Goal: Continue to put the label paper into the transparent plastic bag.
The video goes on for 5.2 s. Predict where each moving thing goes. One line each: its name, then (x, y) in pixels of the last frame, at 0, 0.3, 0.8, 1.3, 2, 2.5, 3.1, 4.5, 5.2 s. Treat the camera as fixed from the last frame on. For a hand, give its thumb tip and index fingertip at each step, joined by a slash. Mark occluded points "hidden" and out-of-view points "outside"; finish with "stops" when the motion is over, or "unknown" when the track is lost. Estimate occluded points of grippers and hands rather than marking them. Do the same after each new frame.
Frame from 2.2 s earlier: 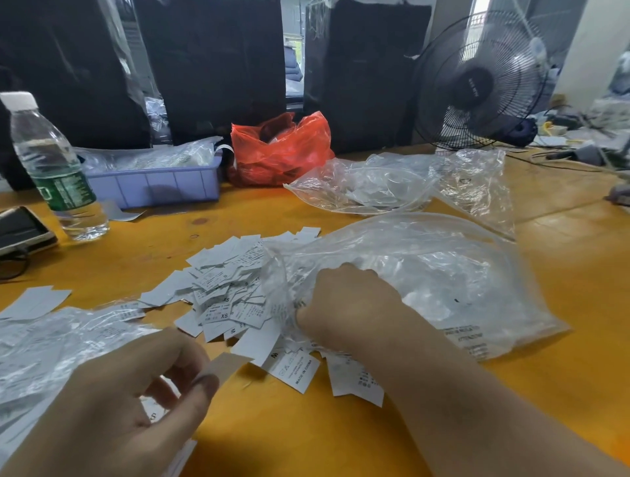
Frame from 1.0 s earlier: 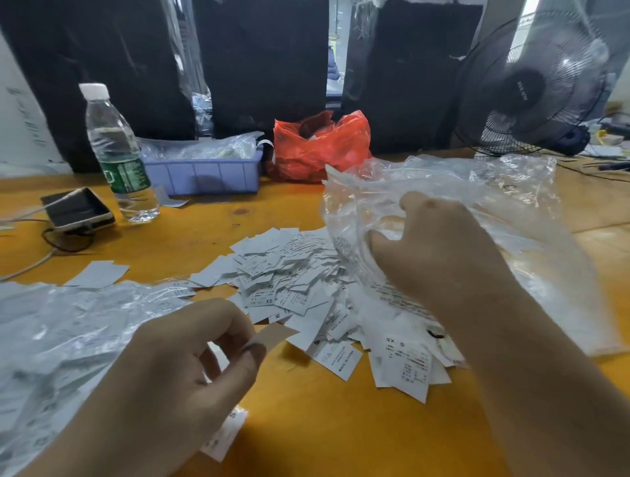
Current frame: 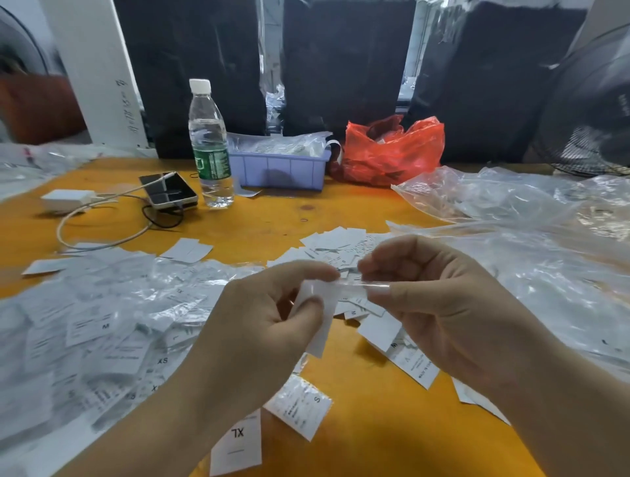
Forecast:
white size S label: (315, 317) (317, 326) (320, 329) (318, 335) (303, 310) (312, 309) (329, 323) (331, 335) (331, 341)
small transparent plastic bag: (349, 290) (347, 299) (348, 287) (348, 292) (350, 283) (359, 286) (370, 286) (378, 284) (370, 285)
left hand: (321, 295)/(351, 275) (327, 299)/(346, 296) (325, 302)/(344, 295) (340, 296)/(334, 315) (333, 292)/(325, 272) (341, 304)/(326, 249) (333, 298)/(347, 312) (342, 314)/(342, 330) (343, 316)/(349, 325)
right hand: (377, 310)/(376, 263) (353, 316)/(345, 290) (361, 282)/(368, 299) (338, 318)/(349, 310) (350, 298)/(367, 295) (367, 295)/(370, 284) (363, 286)/(352, 268) (347, 305)/(346, 258) (346, 309)/(344, 268)

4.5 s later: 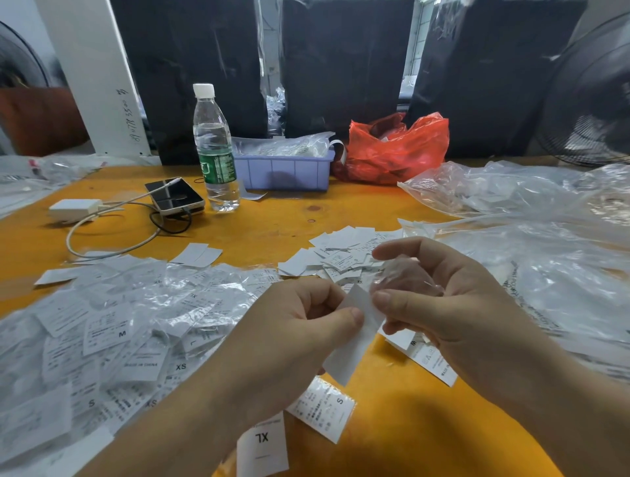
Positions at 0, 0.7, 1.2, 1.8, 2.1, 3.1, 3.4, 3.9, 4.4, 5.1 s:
white size S label: (353, 334) (353, 340) (354, 334) (337, 340) (325, 323) (351, 311) (329, 269) (348, 282) (359, 336) (351, 317)
small transparent plastic bag: (399, 280) (391, 281) (406, 273) (402, 288) (361, 276) (389, 246) (393, 240) (390, 247) (377, 268) (390, 250)
left hand: (364, 312)/(364, 329) (366, 314)/(370, 324) (353, 276)/(382, 317) (377, 316)/(382, 321) (352, 304)/(356, 288) (339, 298)/(337, 311) (322, 282)/(338, 272) (359, 299)/(378, 294) (376, 319)/(369, 320) (357, 296)/(355, 306)
right hand: (368, 303)/(365, 255) (368, 307)/(363, 265) (373, 316)/(367, 257) (379, 334)/(365, 268) (377, 312)/(372, 244) (389, 282)/(386, 295) (391, 278)/(383, 284) (389, 277)/(382, 279) (365, 318)/(376, 324) (394, 269)/(389, 293)

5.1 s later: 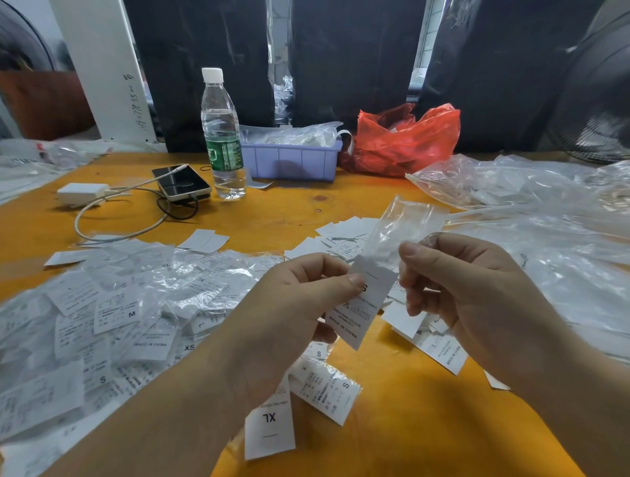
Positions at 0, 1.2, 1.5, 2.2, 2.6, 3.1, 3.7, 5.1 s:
white size S label: (360, 302) (356, 296) (354, 293) (364, 265) (374, 260) (389, 255) (395, 254) (298, 329)
small transparent plastic bag: (402, 236) (399, 238) (395, 241) (408, 235) (398, 241) (399, 243) (398, 248) (300, 321)
left hand: (366, 282)/(365, 292) (365, 272)/(366, 278) (369, 269)/(364, 277) (358, 279)/(359, 270) (369, 277)/(355, 252) (352, 274)/(363, 258) (364, 280)/(360, 255) (272, 321)/(256, 319)
right hand: (406, 255)/(399, 280) (390, 280)/(379, 293) (385, 288)/(378, 301) (384, 281)/(388, 286) (386, 287)/(357, 278) (384, 279)/(363, 268) (384, 284)/(363, 263) (379, 285)/(378, 296)

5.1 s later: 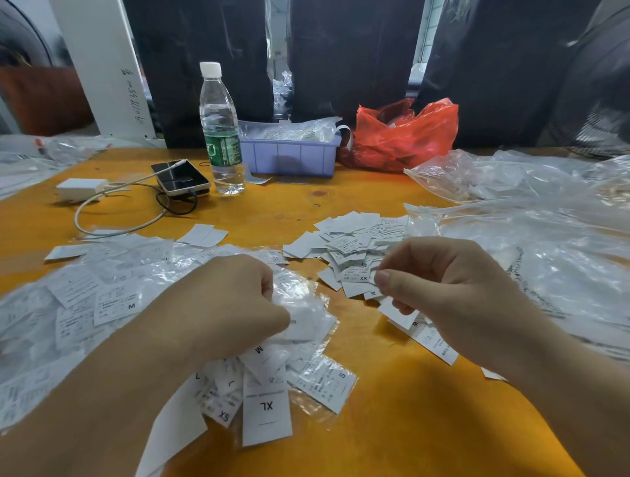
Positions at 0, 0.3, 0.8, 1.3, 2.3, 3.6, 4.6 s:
white size XL label: hidden hidden (413, 294) (377, 294) (383, 304) stops
large clear bag of small bags: (554, 267) (554, 267) (554, 267) (554, 267) (612, 282) (589, 284) (587, 286)
left hand: (270, 312)/(253, 311) (254, 280)/(252, 268) (347, 305)/(356, 293) (395, 299)/(397, 312) (367, 302)/(387, 311) (362, 304)/(383, 308) (362, 304)/(387, 304)
right hand: (375, 276)/(374, 287) (381, 302)/(378, 286) (388, 289)/(391, 290) (380, 265)/(383, 274) (426, 275)/(470, 301) (412, 305)/(450, 259) (404, 322)/(434, 264)

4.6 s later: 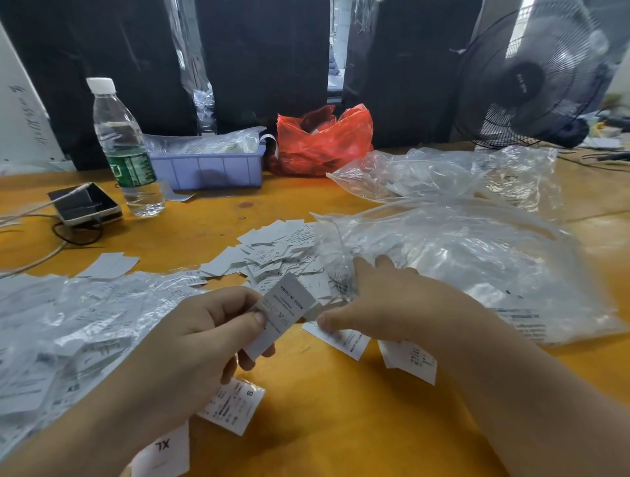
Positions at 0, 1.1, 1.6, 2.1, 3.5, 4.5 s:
white size XL label: (279, 315) (279, 315) (281, 317) (277, 317) (247, 297) (221, 276)
large clear bag of small bags: (465, 268) (466, 267) (467, 260) (460, 266) (441, 263) (441, 263)
left hand: (258, 317)/(286, 313) (260, 318)/(286, 319) (262, 319)/(289, 320) (263, 318)/(288, 322) (259, 299)/(264, 308) (225, 281)/(234, 249)
right hand: (320, 325)/(349, 263) (324, 305)/(358, 284) (337, 284)/(373, 216) (301, 277)/(339, 191) (275, 305)/(258, 261) (259, 302)/(259, 271)

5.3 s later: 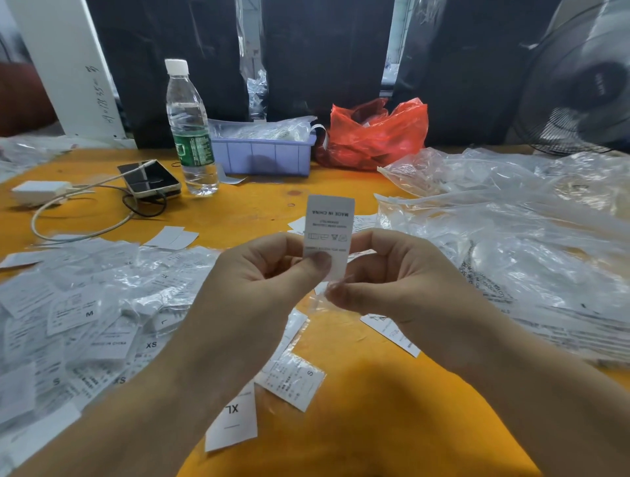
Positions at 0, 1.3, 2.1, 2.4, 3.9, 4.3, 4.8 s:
white size XL label: (328, 237) (358, 212) (355, 217) (329, 230) (354, 213) (352, 215) (344, 227)
small transparent plastic bag: (335, 292) (343, 279) (285, 230) (282, 235) (351, 294) stops
left hand: (329, 253)/(344, 251) (351, 272)/(336, 284) (296, 242)/(295, 241) (308, 261)/(306, 243) (351, 296)/(354, 299) (353, 296)/(355, 303) (351, 295)/(355, 305)
right hand: (327, 299)/(319, 257) (363, 240)/(360, 239) (363, 242)/(368, 243) (340, 263)/(333, 266) (374, 236)/(368, 248) (373, 239)/(370, 253) (367, 248)/(359, 258)

